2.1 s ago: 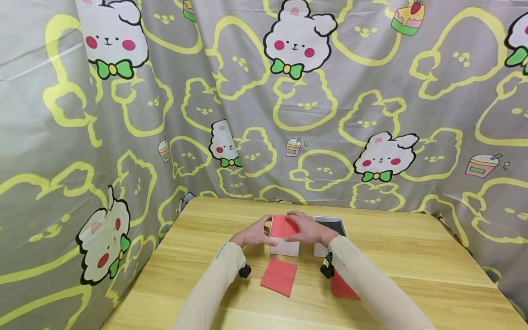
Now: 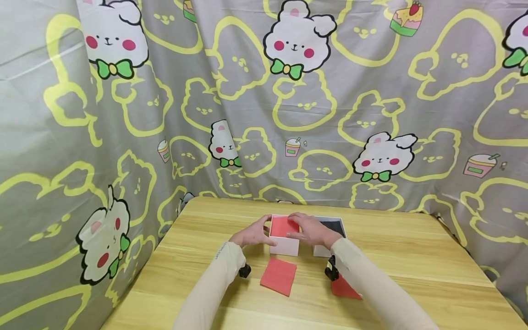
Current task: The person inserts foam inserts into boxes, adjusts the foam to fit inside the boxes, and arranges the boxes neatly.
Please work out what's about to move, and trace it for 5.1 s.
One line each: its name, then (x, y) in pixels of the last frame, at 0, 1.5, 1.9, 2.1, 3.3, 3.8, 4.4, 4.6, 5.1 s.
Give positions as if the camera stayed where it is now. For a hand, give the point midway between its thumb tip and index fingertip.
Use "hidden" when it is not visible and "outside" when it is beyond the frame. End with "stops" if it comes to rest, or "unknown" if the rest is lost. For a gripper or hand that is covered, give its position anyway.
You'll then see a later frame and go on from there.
right hand: (288, 229) (293, 233) (291, 233) (289, 232) (289, 232) (292, 232) (313, 237) (320, 241) (333, 252)

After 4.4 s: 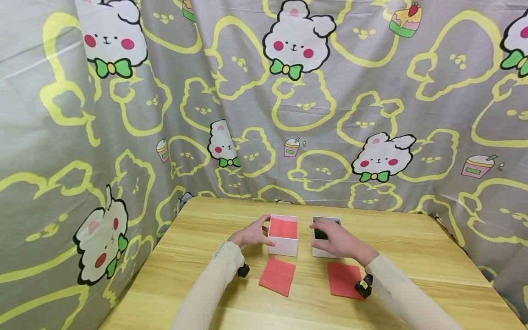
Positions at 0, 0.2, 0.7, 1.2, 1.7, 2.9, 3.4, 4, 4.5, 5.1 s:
red foam square: (345, 280) (345, 280) (345, 280) (345, 280) (345, 280) (342, 277) (339, 276) (333, 272) (322, 267) (310, 254)
right hand: (311, 238) (319, 242) (332, 252) (340, 257) (344, 274) (345, 282) (342, 279) (332, 276) (323, 271) (312, 255)

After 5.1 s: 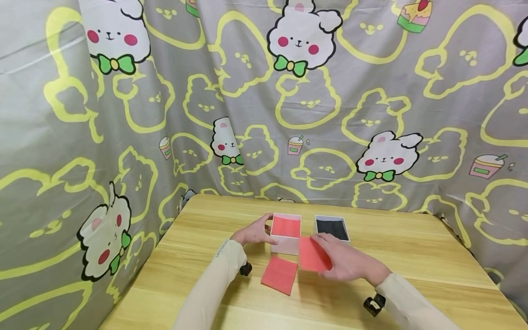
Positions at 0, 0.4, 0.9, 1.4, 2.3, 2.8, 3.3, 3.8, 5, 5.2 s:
red foam square: (314, 255) (309, 243) (303, 232) (299, 227) (293, 222) (286, 223) stops
right hand: (315, 255) (310, 244) (305, 234) (302, 228) (295, 224) (290, 225) (286, 225) stops

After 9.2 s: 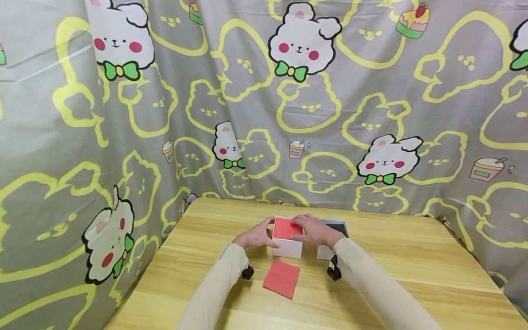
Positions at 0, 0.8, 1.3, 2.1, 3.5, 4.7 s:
right hand: (291, 233) (299, 233) (297, 235) (298, 237) (284, 233) (279, 233)

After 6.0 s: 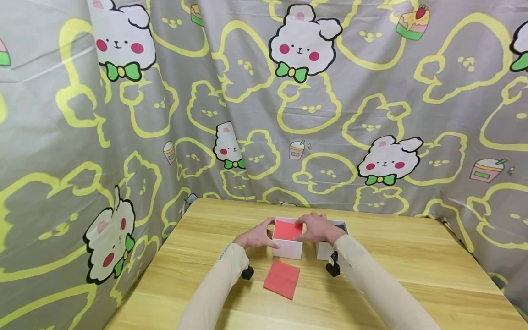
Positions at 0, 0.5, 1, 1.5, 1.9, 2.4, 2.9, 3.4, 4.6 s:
right hand: (296, 235) (296, 235) (295, 235) (296, 239) (294, 253) (290, 261) (285, 273) (281, 280) (282, 281)

